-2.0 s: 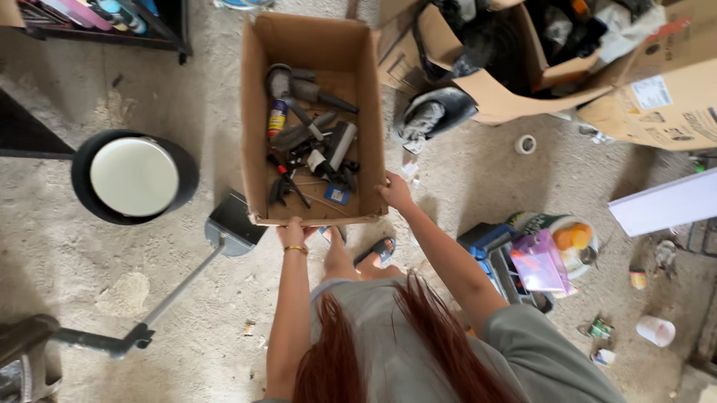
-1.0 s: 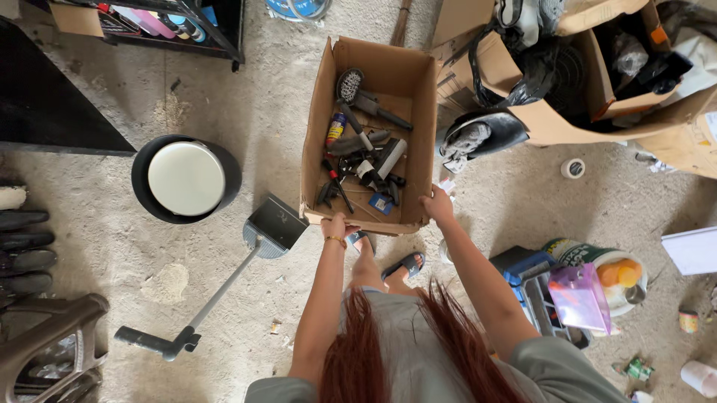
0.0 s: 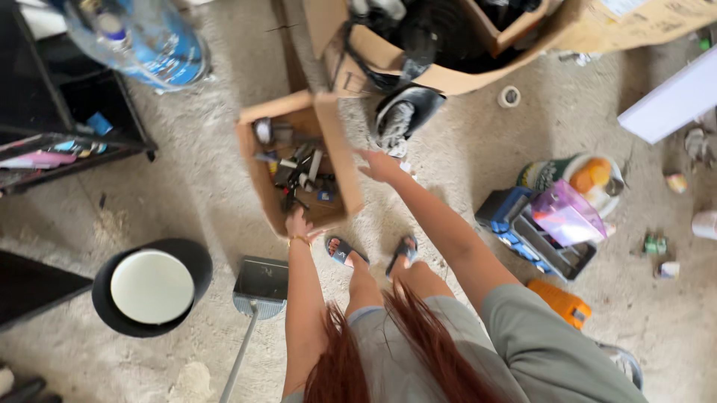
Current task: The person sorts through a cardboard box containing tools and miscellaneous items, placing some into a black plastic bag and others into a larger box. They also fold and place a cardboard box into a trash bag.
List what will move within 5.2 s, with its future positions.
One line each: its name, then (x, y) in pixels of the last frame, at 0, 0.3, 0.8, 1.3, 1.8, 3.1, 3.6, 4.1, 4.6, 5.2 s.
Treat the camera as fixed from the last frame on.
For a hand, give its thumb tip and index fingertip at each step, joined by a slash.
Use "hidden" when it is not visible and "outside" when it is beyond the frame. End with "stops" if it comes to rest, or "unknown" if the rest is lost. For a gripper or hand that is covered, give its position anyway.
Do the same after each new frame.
crumpled dark plastic bag: hidden hidden hidden outside outside outside outside (518, 8) outside outside
left hand: (302, 202)/(301, 207) (343, 162)/(342, 159) (381, 149)/(378, 145) (400, 87)/(396, 82) (498, 14)/(492, 2) (509, 88)/(490, 71) (465, 108)/(467, 109) (461, 115)/(460, 115) (473, 50)/(469, 50) (450, 20)/outside
right hand: (360, 170)/(354, 148) (406, 146)/(400, 128) (490, 103)/(485, 96) (556, 26)/(550, 20) outside outside (532, 53)/(524, 9) (521, 79)/(508, 67) outside (500, 12)/(485, 12)

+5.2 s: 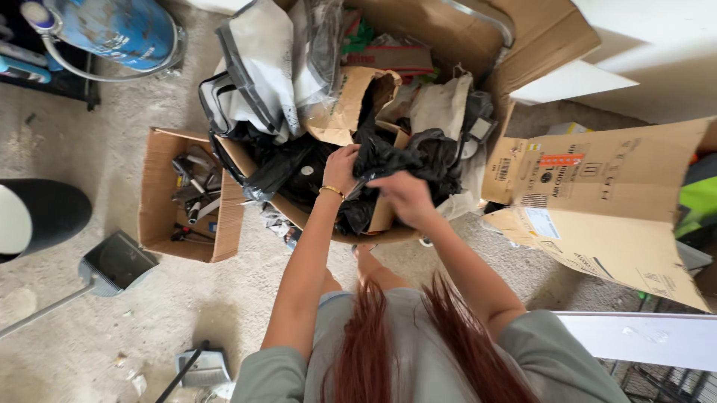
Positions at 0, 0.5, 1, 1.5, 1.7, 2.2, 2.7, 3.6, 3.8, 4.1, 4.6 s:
black plastic trash bag: (387, 157) (430, 186) (464, 228) (438, 244) (447, 230) (474, 241) (455, 246) (416, 223) (410, 224) (408, 220) (467, 225)
left hand: (361, 168)/(364, 151) (352, 153)/(358, 125) (409, 231)/(416, 223) (431, 257)/(442, 249) (425, 257)/(435, 248) (441, 253)/(448, 249) (400, 179)/(411, 167) (398, 182)/(405, 174) (400, 179)/(407, 173) (398, 175)/(403, 170) (392, 180)/(399, 169)
right hand: (388, 194)/(375, 186) (497, 146)/(499, 140) (554, 185)/(556, 175) (430, 197)/(434, 185) (468, 176)/(467, 177) (491, 196)/(490, 199) (477, 237)/(492, 242) (415, 191)/(420, 192) (416, 194)/(419, 194) (417, 190)/(425, 184) (413, 184)/(411, 172)

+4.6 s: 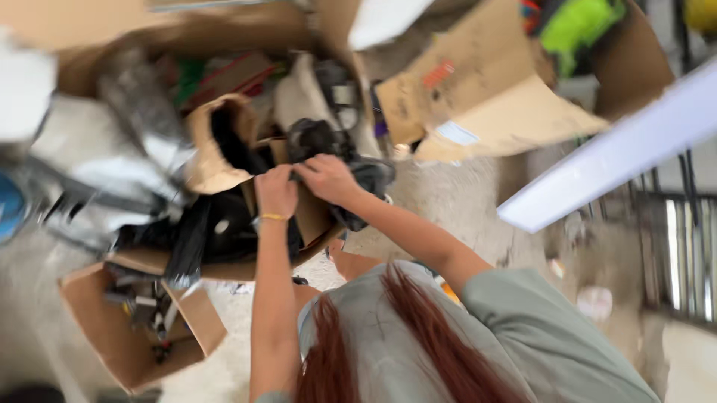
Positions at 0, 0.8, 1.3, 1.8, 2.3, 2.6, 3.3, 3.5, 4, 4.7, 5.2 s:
black plastic trash bag: (361, 190) (386, 189) (376, 149) (305, 181) (173, 365) outside outside outside outside outside outside
black-handled squeegee with white tag: hidden hidden hidden hidden hidden hidden (176, 313) (176, 313) (176, 313) (160, 327) (203, 394)
left hand: (291, 183)/(292, 169) (213, 188)/(208, 197) (365, 194)/(345, 163) (283, 260)/(279, 252) outside/(166, 397) outside outside outside outside outside outside
right hand: (306, 177)/(296, 167) (388, 149)/(386, 146) (392, 99)/(371, 59) outside (223, 365)/(187, 373) (168, 325)/(164, 331) (181, 381)/(165, 395) (177, 353)/(165, 352) (126, 357)/(133, 348) (138, 359)/(135, 363) outside

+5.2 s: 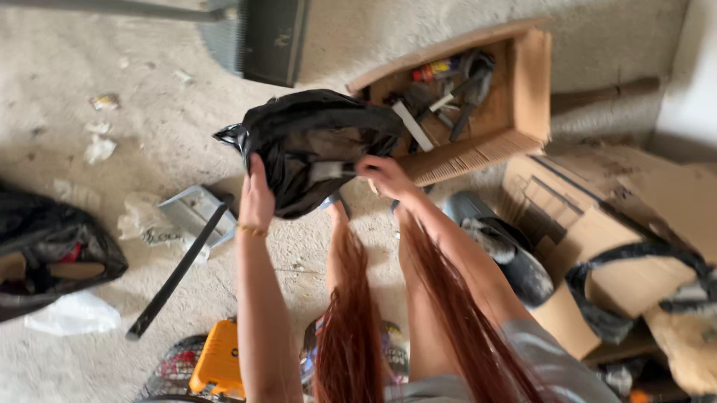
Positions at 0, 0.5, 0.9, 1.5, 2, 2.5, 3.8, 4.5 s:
black plastic trash bag: (314, 148) (249, 155) (275, 180) (276, 203) (285, 196) (270, 173) (302, 175) (614, 351)
spray can with red cap: (435, 69) (435, 69) (435, 69) (435, 69) (435, 69) (435, 69) (443, 269) outside
black-handled squeegee with white tag: (330, 170) (348, 179) (362, 186) (357, 212) (447, 143) (458, 199) stops
left hand: (258, 157)/(272, 168) (201, 176)/(219, 155) (220, 170)/(217, 161) (238, 194)/(188, 191) (233, 212)/(203, 192) (208, 166)/(208, 169) (335, 201)/(348, 180) outside
right hand: (359, 173)/(358, 174) (321, 161)/(326, 146) (373, 195)/(376, 188) (391, 219)/(385, 214) (446, 167)/(432, 175) (413, 126)/(416, 112) (419, 276)/(428, 245) outside

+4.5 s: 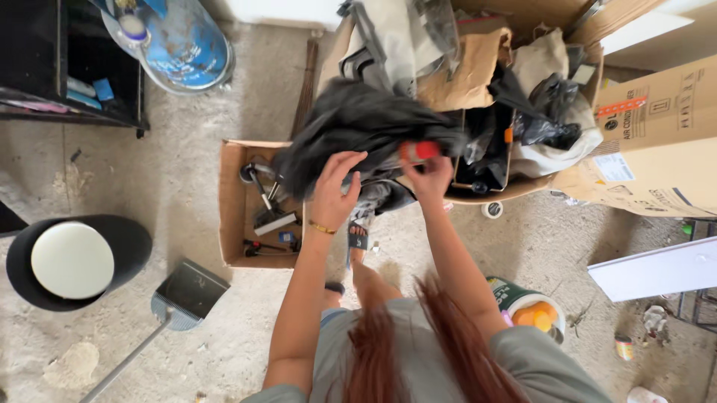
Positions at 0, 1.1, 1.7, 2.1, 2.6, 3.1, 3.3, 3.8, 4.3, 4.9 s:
small open cardboard box: (263, 204) (263, 204) (263, 204) (263, 204) (263, 204) (263, 204) (263, 204) (263, 204) (276, 189) (274, 213)
black plastic trash bag: (358, 129) (471, 140) stops
spray can with red cap: (419, 151) (217, 248) (155, 242) (150, 192) (167, 147) (147, 115) stops
left hand: (359, 172)/(363, 152) (178, 318)/(167, 308) (135, 327)/(128, 320) (130, 243)/(125, 238) (153, 228)/(149, 224) (183, 253)/(186, 250) (204, 264)/(202, 259) (236, 270)/(238, 266) (271, 247)/(263, 249) (257, 300)/(255, 303)
right hand: (401, 159)/(419, 147) (214, 257)/(215, 238) (153, 249)/(149, 231) (151, 198)/(156, 183) (165, 151)/(170, 135) (211, 229)/(208, 225) (242, 244)/(240, 239) (306, 219)/(322, 214) (326, 212)/(333, 202) (327, 258)/(332, 247)

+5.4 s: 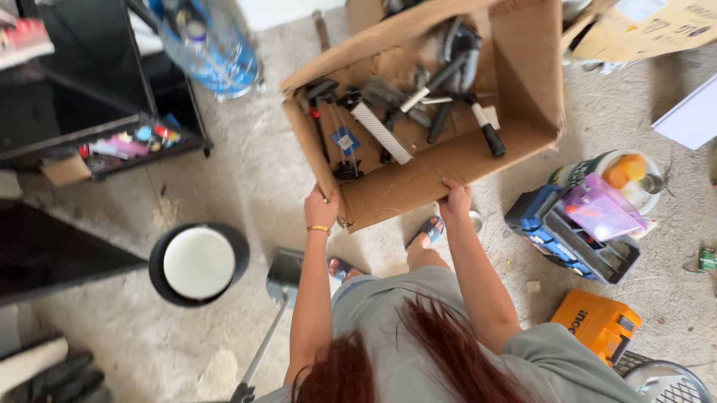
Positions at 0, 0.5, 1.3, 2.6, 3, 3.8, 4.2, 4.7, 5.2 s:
small open cardboard box: (423, 106) (518, 78) (542, 30) (501, 28) (501, 33) (511, 27) stops
black-handled squeegee with white tag: (484, 120) (484, 120) (484, 120) (484, 120) (484, 120) (484, 120) (575, 17) outside outside
gray scrub brush with white bristles: (460, 43) (460, 43) (460, 43) (460, 43) (460, 43) (460, 43) outside outside outside
left hand: (334, 190)/(326, 180) (407, 122)/(399, 111) (429, 64)/(422, 44) (392, 72)/(375, 65) (392, 71)/(377, 67) (401, 76)/(386, 75) stops
right hand: (445, 177)/(451, 167) (512, 155)/(522, 150) (531, 109)/(540, 105) (509, 68)/(492, 55) (518, 62)/(495, 53) (545, 54)/(530, 23) (565, 39)/(566, 7) unknown

